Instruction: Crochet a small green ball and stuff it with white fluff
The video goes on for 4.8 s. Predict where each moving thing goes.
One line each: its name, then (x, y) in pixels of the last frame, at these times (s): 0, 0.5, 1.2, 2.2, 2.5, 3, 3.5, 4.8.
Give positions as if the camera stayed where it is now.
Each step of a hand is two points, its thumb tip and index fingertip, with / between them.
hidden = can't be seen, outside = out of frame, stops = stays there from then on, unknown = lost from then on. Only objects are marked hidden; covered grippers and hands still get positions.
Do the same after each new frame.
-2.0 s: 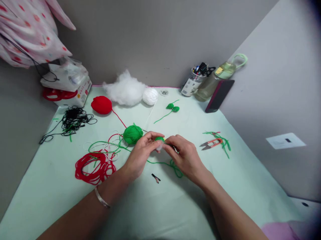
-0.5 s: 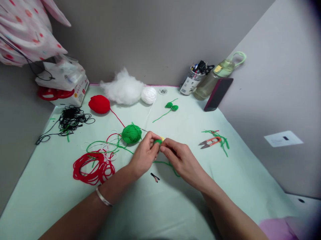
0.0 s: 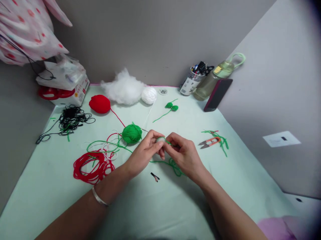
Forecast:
left hand: (165, 140)/(164, 139) (164, 142)/(160, 140) (165, 140)/(162, 139) (161, 141)/(155, 136) (162, 140)/(157, 139) (163, 142)/(156, 138) (161, 137)/(155, 135) (164, 140)/(162, 139)
right hand: (162, 143)/(167, 152) (161, 149)/(163, 158) (162, 142)/(163, 152) (160, 147)/(162, 155) (161, 145)/(164, 152) (161, 146)/(161, 155) (166, 143)/(170, 151) (161, 143)/(169, 152)

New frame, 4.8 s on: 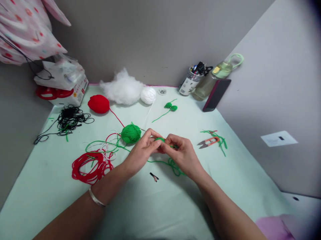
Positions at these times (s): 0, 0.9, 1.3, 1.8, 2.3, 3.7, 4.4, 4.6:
small green crocheted ball: (160, 141) (159, 144) (157, 143) (159, 148) (164, 148) (162, 166) (151, 194) (150, 186)
left hand: (164, 139)/(161, 139) (162, 141)/(159, 141) (167, 143)/(158, 142) (162, 140)/(159, 142) (164, 152)/(170, 149) (167, 167)/(167, 163) (159, 200)/(155, 192) (158, 190)/(159, 187)
right hand: (160, 143)/(168, 152) (160, 143)/(166, 151) (161, 142)/(163, 155) (161, 147)/(168, 153) (168, 141)/(176, 149) (181, 157)/(174, 166) (186, 171)/(178, 150) (159, 191)/(155, 181)

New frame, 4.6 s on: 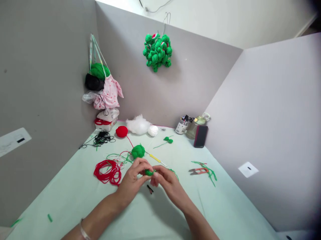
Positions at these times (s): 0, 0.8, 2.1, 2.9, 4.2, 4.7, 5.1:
small green crocheted ball: (148, 173) (154, 175) (147, 170) (141, 166) stops
yellow crochet hook: (155, 158) (155, 158) (155, 158) (155, 159) (158, 187) stops
left hand: (152, 175)/(153, 174) (159, 175)/(157, 175) (149, 171)/(151, 168) (143, 166)/(147, 163) stops
right hand: (153, 172)/(151, 174) (162, 168)/(164, 179) (147, 176)/(147, 186) (160, 161)/(157, 162) (146, 172)/(144, 179) (145, 173)/(146, 181) (145, 174)/(149, 179)

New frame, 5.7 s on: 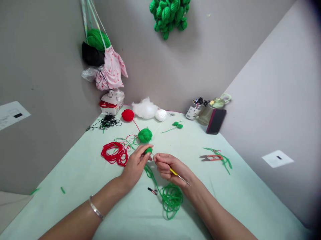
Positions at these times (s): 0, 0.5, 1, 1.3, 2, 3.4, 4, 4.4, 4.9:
yellow crochet hook: (174, 173) (174, 176) (174, 180) (174, 176) (155, 158) (162, 145) (166, 171) (166, 173) (170, 170)
right hand: (154, 157)/(160, 161) (153, 157)/(158, 162) (151, 164)/(150, 168) (155, 158)/(152, 162) (151, 162)/(155, 169) (163, 147)/(157, 157) (155, 156)/(151, 163) (154, 158)/(151, 166) (157, 159)/(157, 163)

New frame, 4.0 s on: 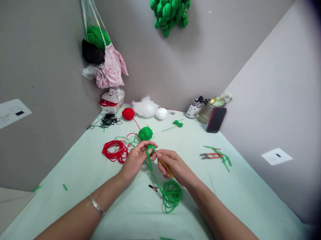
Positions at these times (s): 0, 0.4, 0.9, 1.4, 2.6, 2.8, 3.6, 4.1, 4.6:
small green crocheted ball: (150, 149) (149, 150) (150, 150) (151, 150) (150, 150) (150, 150) (149, 152) (145, 144) (149, 147)
yellow crochet hook: (167, 168) (167, 170) (171, 167) (173, 165) (171, 164) (170, 163) (151, 155) (164, 182) (190, 151)
left hand: (155, 148)/(156, 145) (156, 149)/(154, 147) (154, 150)/(153, 147) (157, 150)/(154, 148) (156, 149)/(155, 146) (156, 149)/(155, 146) (154, 149)/(149, 149) (148, 142)/(146, 141) (153, 147)/(150, 141)
right hand: (156, 154)/(152, 160) (155, 155)/(151, 164) (157, 157)/(158, 161) (159, 153)/(158, 159) (158, 152)/(157, 160) (158, 153)/(157, 159) (152, 161)/(150, 166) (150, 168)/(147, 177) (149, 155)/(148, 155)

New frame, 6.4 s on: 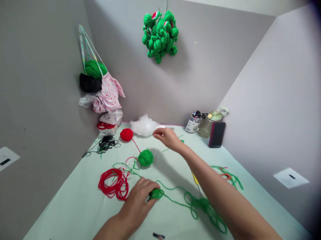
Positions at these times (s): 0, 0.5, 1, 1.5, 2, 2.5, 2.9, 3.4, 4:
small green crocheted ball: (156, 194) (156, 194) (156, 194) (156, 194) (156, 194) (162, 187) (160, 179) (158, 179) (159, 201)
pile of white fluff: (144, 127) (144, 128) (151, 131) (147, 121) stops
small tuft of white fluff: hidden hidden (145, 117) (152, 133) hidden hidden hidden hidden hidden
left hand: (156, 200)/(163, 192) (139, 170)/(145, 165) (147, 118)/(145, 115) (149, 121)/(157, 122) (145, 151)/(147, 153) (161, 186)/(159, 181) (163, 184)/(162, 179) (161, 180)/(158, 177) (157, 181)/(158, 175)
right hand: (155, 136)/(153, 137) (140, 113)/(141, 111) (143, 113)/(145, 114) (152, 129)/(151, 131) (165, 182)/(156, 180) (163, 193)/(159, 187) (163, 187)/(163, 180) (174, 179)/(175, 186) (160, 202)/(171, 207)

